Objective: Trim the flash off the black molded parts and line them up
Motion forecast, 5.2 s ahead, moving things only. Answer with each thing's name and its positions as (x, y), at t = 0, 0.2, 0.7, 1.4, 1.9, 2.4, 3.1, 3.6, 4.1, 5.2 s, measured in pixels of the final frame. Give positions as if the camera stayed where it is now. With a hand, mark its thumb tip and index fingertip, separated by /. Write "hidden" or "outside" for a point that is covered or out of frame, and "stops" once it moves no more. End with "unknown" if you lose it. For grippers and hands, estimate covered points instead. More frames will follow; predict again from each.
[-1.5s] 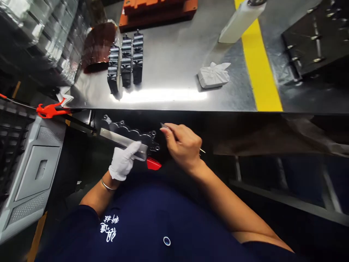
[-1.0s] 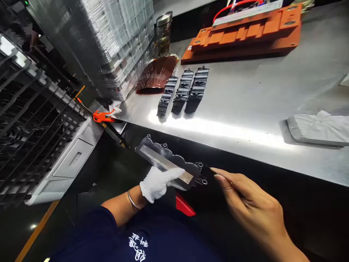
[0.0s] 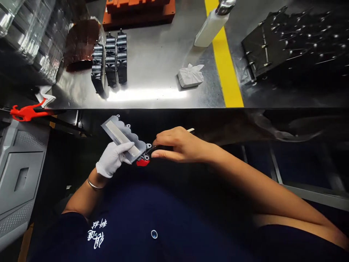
black molded plastic part: (125, 140) (130, 142) (134, 146) (144, 141) (136, 159) (138, 157) stops
slim trimming knife: (170, 140) (174, 137) (173, 138) (165, 140) (159, 149) (156, 148) (154, 146) (155, 146) (155, 146) (158, 148)
left hand: (133, 142)/(136, 141) (135, 144)/(139, 145) (136, 146)/(140, 147) (136, 142)/(136, 140) (137, 143)/(130, 150) (135, 142)/(128, 149) (136, 142)/(130, 149) (137, 141)/(130, 150) (136, 140)/(130, 149) (136, 139)/(129, 147)
right hand: (150, 157)/(156, 151) (148, 162)/(159, 147) (149, 164)/(163, 151) (143, 150)/(144, 131) (147, 147)/(143, 148) (148, 142)/(150, 151) (148, 143)/(154, 155) (149, 144)/(155, 155) (149, 143)/(155, 155) (152, 148)/(153, 157)

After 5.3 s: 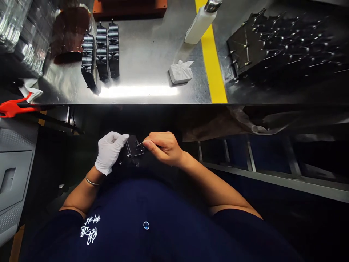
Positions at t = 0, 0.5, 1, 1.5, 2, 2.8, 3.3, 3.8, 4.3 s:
black molded plastic part: (131, 151) (131, 152) (129, 148) (127, 146) (126, 147) (129, 144) (130, 145) (126, 150) (127, 135)
slim trimming knife: (149, 142) (154, 146) (152, 141) (153, 135) (153, 139) (156, 148) (155, 145) (150, 125) (153, 123)
left hand: (128, 133)/(122, 143) (130, 136)/(122, 144) (126, 129)/(120, 142) (122, 125)/(121, 140) (121, 127)/(124, 138) (122, 126)/(119, 139) (121, 126)/(119, 140) (123, 126)/(121, 135) (126, 134)/(125, 135)
right hand: (143, 142)/(144, 151) (147, 155)/(150, 155) (136, 151)/(146, 145) (143, 136)/(146, 142) (139, 136)/(145, 145) (148, 151)/(151, 157) (135, 159)/(152, 154) (145, 123)/(140, 129) (146, 122)/(144, 126)

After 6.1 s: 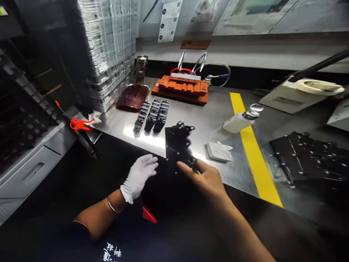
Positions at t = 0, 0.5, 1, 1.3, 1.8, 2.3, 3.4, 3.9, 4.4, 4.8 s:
black molded plastic part: (179, 148) (173, 117) stops
black molded plastic part: (289, 157) (289, 157) (299, 153) (226, 146) (161, 173) (165, 173) (159, 168) (153, 171) (158, 172) (161, 173)
slim trimming knife: (196, 169) (224, 178) (261, 190) (286, 199) (240, 166) (198, 163) (202, 158) (188, 182) (225, 159) (202, 168)
folded white wiping cloth: (219, 151) (219, 151) (219, 151) (219, 150) (218, 148) (180, 148) (177, 145) (165, 163) (212, 148) (210, 148)
left hand: (157, 163)/(153, 155) (157, 174)/(154, 169) (169, 182)/(164, 178) (184, 168)/(185, 165) (159, 161)/(175, 174) (159, 159)/(176, 173) (155, 153)/(173, 169) (149, 154)/(168, 165) unknown
right hand: (179, 161)/(184, 167) (174, 123)/(179, 118) (320, 159)/(328, 168) (239, 171)/(250, 161) (206, 150)/(217, 145) (175, 161)/(176, 148) (165, 165)/(165, 151) (168, 167)/(168, 154) (206, 149)/(217, 143) (186, 156)/(184, 160)

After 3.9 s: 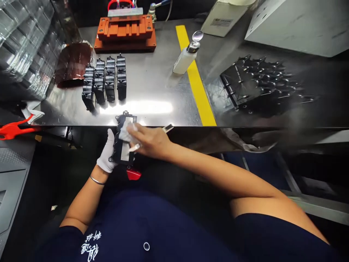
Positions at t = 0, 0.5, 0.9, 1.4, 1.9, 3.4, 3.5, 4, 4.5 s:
black molded plastic part: (125, 140) (128, 140) (131, 139) (131, 140) (132, 140) (131, 139) (131, 138) (132, 142) (124, 152)
slim trimming knife: (152, 138) (176, 102) (160, 119) (160, 117) (163, 127) (165, 130) (165, 130) (164, 136) (156, 160)
folded white wiping cloth: (127, 131) (163, 96) stops
right hand: (132, 133)/(129, 120) (159, 99)/(168, 88) (145, 115)/(146, 118) (141, 116)/(146, 119) (143, 127)/(149, 130) (145, 129)/(148, 132) (145, 129)/(148, 132) (147, 133)/(149, 133) (142, 144)/(149, 150)

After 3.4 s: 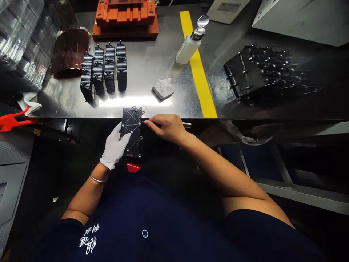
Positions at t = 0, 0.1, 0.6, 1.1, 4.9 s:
black molded plastic part: (131, 132) (132, 132) (132, 136) (124, 146) (84, 135)
slim trimming knife: (166, 123) (166, 123) (165, 129) (156, 153) (142, 148)
left hand: (131, 133)/(126, 121) (132, 133)/(126, 121) (132, 138)/(128, 124) (108, 140)/(110, 133) (97, 134)/(86, 123)
right hand: (146, 122)/(149, 125) (146, 122)/(149, 126) (148, 126)/(149, 126) (142, 137)/(150, 143) (132, 148)/(130, 145)

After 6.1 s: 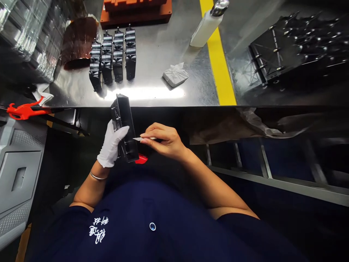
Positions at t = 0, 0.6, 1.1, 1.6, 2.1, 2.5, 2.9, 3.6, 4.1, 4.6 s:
black molded plastic part: (125, 129) (135, 151) (127, 156) (136, 149) (138, 156) (135, 135) (138, 141) (137, 138) (146, 155) (138, 145)
slim trimming knife: (152, 139) (165, 104) (179, 114) (168, 121) (170, 129) (178, 120) (182, 130) (177, 132) (175, 131) (173, 141)
left hand: (127, 126)/(124, 121) (136, 151)/(138, 137) (129, 152)/(137, 149) (140, 149)/(139, 140) (143, 153)/(143, 142) (141, 146)/(131, 132) (140, 152)/(127, 133) (139, 149)/(128, 134) (135, 156)/(138, 142) (134, 152)/(132, 134)
right hand: (142, 140)/(140, 139) (154, 105)/(154, 107) (161, 129)/(157, 126) (151, 115)/(148, 122) (150, 126)/(148, 130) (167, 120)/(161, 126) (152, 147)/(168, 140) (165, 134)/(163, 137) (157, 133)/(161, 139) (163, 154)/(165, 147)

